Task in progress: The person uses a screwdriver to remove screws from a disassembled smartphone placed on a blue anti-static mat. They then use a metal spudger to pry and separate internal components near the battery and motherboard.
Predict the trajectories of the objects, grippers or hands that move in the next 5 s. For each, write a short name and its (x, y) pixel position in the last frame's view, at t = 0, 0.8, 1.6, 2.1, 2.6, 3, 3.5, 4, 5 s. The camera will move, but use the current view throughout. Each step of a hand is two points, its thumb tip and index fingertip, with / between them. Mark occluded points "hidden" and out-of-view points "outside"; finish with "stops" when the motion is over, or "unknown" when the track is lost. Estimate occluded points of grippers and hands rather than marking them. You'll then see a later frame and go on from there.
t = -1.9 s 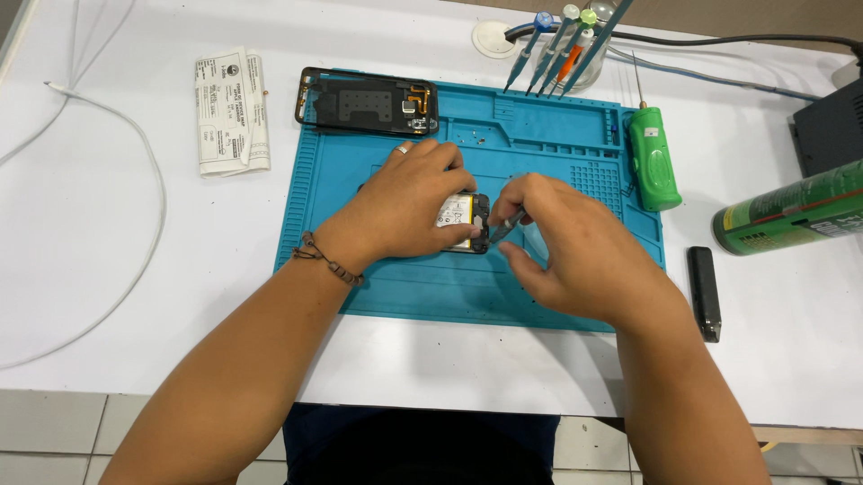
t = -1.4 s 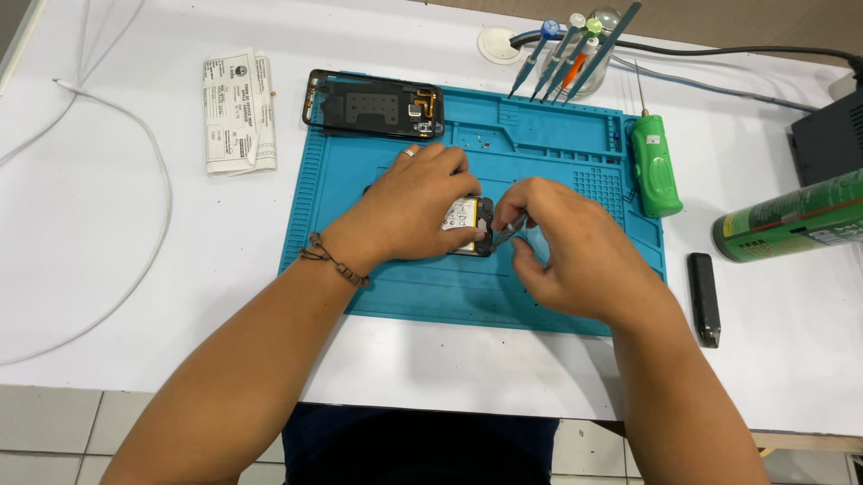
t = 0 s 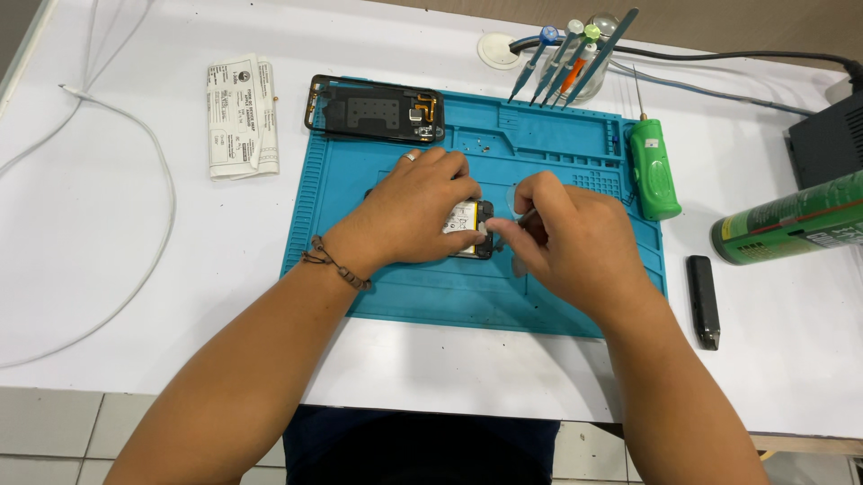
opened smartphone with exposed battery: (430, 225) (430, 225) (430, 224) (431, 224) (431, 224) (435, 222) (436, 225) (436, 225) (456, 236)
gray precision screwdriver: (523, 222) (515, 226) (525, 217) (524, 219) (534, 215) (571, 183) (590, 175) (592, 172) hidden
clear plastic film: (536, 222) (536, 222) (536, 222) (536, 222) (536, 222) (536, 222) (536, 222) (536, 222) (534, 203)
left hand: (480, 241)/(475, 205) (479, 244)/(475, 204) (481, 241)/(476, 203) (476, 236)/(473, 201) (486, 237)/(485, 216) (488, 202)/(481, 205) (479, 149)/(479, 138) (426, 261)/(451, 192) (469, 338)/(489, 245)
right hand: (494, 226)/(528, 209) (517, 248)/(511, 217) (493, 226)/(529, 207) (508, 225)/(518, 210) (532, 218)/(541, 198) (563, 179)/(597, 169) (580, 169)/(616, 159) (584, 164)/(618, 154) (538, 228)/(568, 192)

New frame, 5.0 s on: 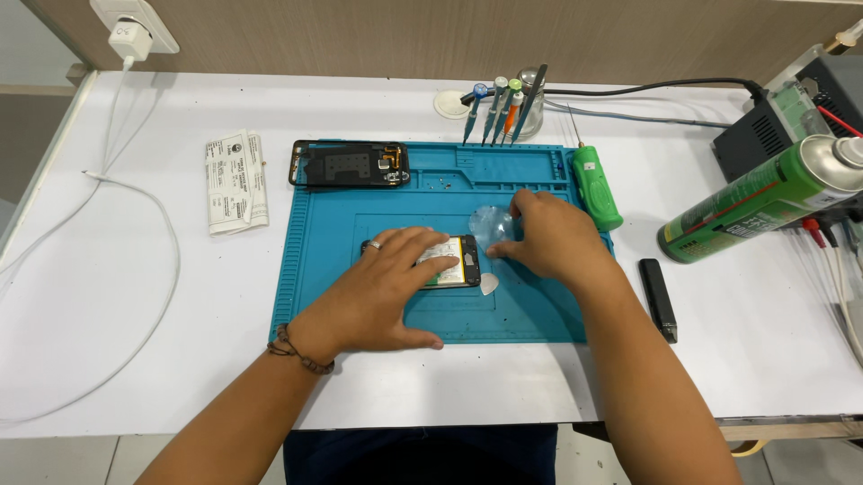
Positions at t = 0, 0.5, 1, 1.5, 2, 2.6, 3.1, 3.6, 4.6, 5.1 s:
opened smartphone with exposed battery: (422, 263) (409, 264) (409, 264) (411, 264) (465, 269) (452, 264) stops
gray precision screwdriver: hidden hidden hidden hidden (478, 205) (471, 214) (467, 226) (467, 231) (460, 240) (446, 246)
clear plastic film: (494, 229) (453, 364) hidden hidden hidden hidden hidden hidden hidden hidden
left hand: (441, 352)/(450, 267) (442, 313)/(429, 312) (444, 328)/(430, 323) (398, 295)/(409, 235) (446, 300)/(449, 237) (416, 300)/(425, 230) (416, 306)/(429, 237) (421, 310)/(436, 234) (422, 307)/(435, 244) (424, 304)/(438, 243)
right hand: (496, 249)/(519, 216) (473, 371)/(469, 373) (469, 344)/(456, 335) (525, 334)/(477, 314) (497, 177)/(480, 173) (457, 211)/(475, 177) (451, 221)/(464, 196) (445, 235)/(462, 207) (424, 239)/(461, 229) (428, 253)/(441, 233)

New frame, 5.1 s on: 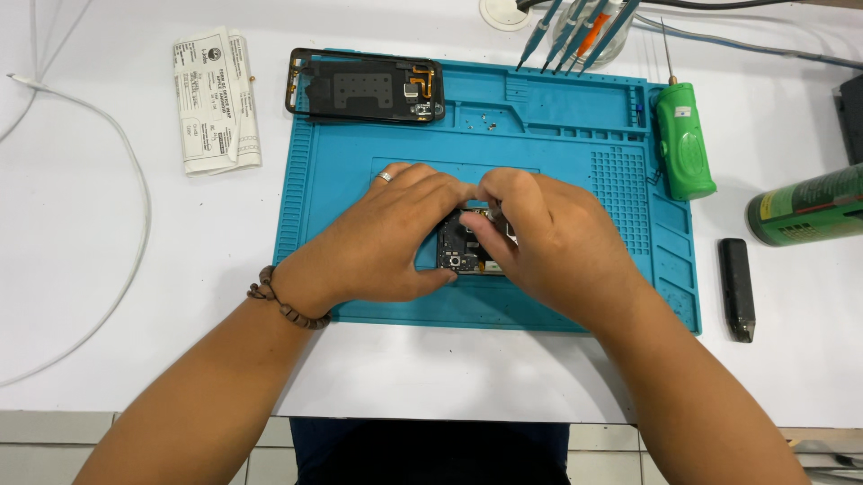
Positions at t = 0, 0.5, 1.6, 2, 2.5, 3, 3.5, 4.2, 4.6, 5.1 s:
gray precision screwdriver: (496, 213) (499, 214) (505, 212) (514, 204) (517, 201) (521, 203) (516, 205) stops
left hand: (457, 280)/(482, 205) (455, 280)/(480, 207) (463, 237)/(473, 208) (468, 234)/(468, 216) (469, 235)/(469, 214) (463, 235)/(469, 206) (463, 236)/(466, 210) (465, 238)/(469, 209) (467, 238)/(466, 213) (466, 239)/(463, 214)
right hand: (470, 219)/(492, 195) (503, 233)/(500, 203) (505, 220)/(506, 195) (494, 211)/(520, 191) (491, 203)/(525, 189) (496, 201)/(520, 188) (494, 206)/(520, 190) (502, 217)/(508, 200) stops

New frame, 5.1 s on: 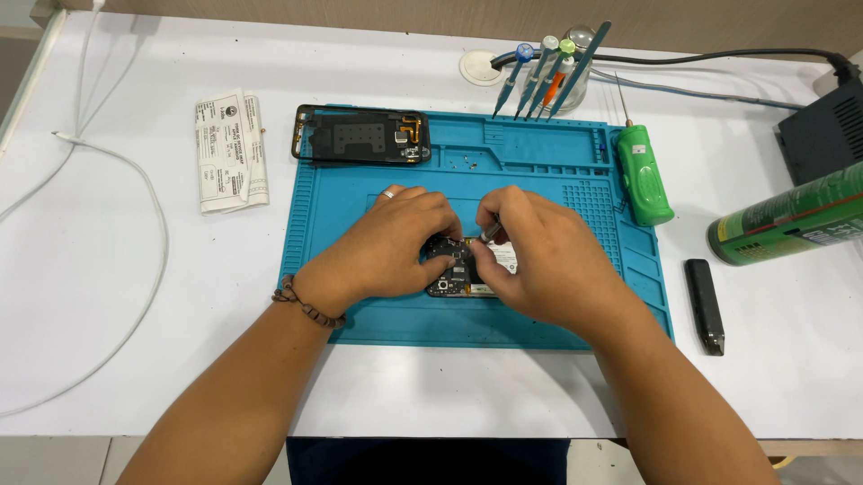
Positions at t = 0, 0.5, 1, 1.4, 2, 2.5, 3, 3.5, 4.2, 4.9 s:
gray precision screwdriver: (489, 233) (503, 224) (548, 191) (511, 218) (485, 245) (487, 245) (485, 247) (480, 260) stops
left hand: (451, 265)/(447, 242) (459, 262)/(462, 250) (453, 168)/(450, 169) (447, 201)/(449, 195) (443, 263)/(443, 222) (443, 264)/(443, 221) (443, 263)/(441, 224) (444, 264)/(442, 222) (450, 265)/(452, 221) (448, 264)/(452, 221)
right hand: (483, 244)/(485, 224) (494, 241)/(499, 216) (534, 192)/(557, 177) (497, 227)/(505, 207) (478, 255)/(478, 233) (480, 254)/(480, 234) (480, 255)/(480, 238) (467, 261)/(474, 254) (458, 267)/(495, 245) (462, 274)/(491, 257)

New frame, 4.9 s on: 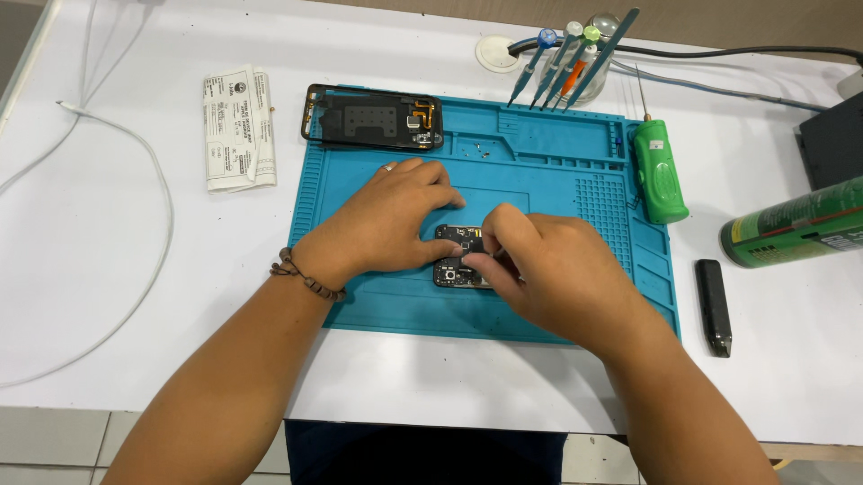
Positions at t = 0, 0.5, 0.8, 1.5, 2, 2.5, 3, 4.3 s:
gray precision screwdriver: (498, 252) (496, 257) (491, 264) (491, 256) (491, 258) (492, 256) (492, 256) (530, 218)
left hand: (458, 254)/(463, 210) (459, 253)/(463, 210) (457, 256)/(462, 210) (457, 255)/(462, 210) (458, 254)/(462, 211) (458, 255)/(462, 211) (458, 255)/(462, 210) (470, 258)/(488, 236)
right hand: (474, 263)/(504, 248) (459, 269)/(500, 247) (508, 282)/(491, 261) (464, 275)/(490, 241) (466, 279)/(492, 246) (464, 278)/(493, 237) (460, 273)/(497, 235) (515, 231)/(541, 201)

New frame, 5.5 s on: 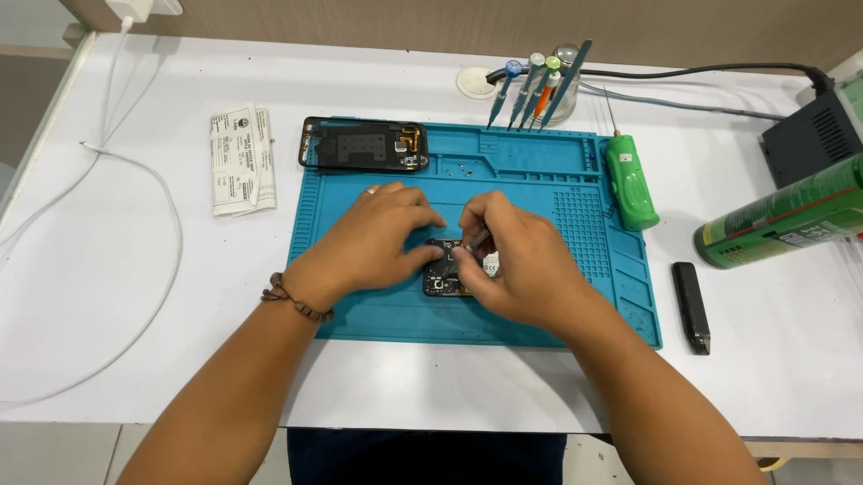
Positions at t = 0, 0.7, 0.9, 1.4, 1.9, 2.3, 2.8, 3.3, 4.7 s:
gray precision screwdriver: (476, 241) (461, 254) (462, 259) (451, 268) (448, 276) (445, 281) (454, 275) (457, 269) (447, 277)
left hand: (436, 252)/(440, 229) (423, 264)/(429, 233) (423, 266)/(428, 233) (423, 266)/(425, 235) (424, 266)/(424, 235) (429, 267)/(438, 230) (427, 266)/(438, 230) (419, 256)/(438, 226) (423, 265)/(437, 229)
right hand: (463, 252)/(467, 230) (455, 259)/(458, 239) (444, 262)/(453, 248) (446, 271)/(443, 261) (446, 282)/(444, 274) (454, 281)/(448, 282) (445, 281)/(453, 271) (438, 276)/(457, 260) (454, 291)/(444, 269)

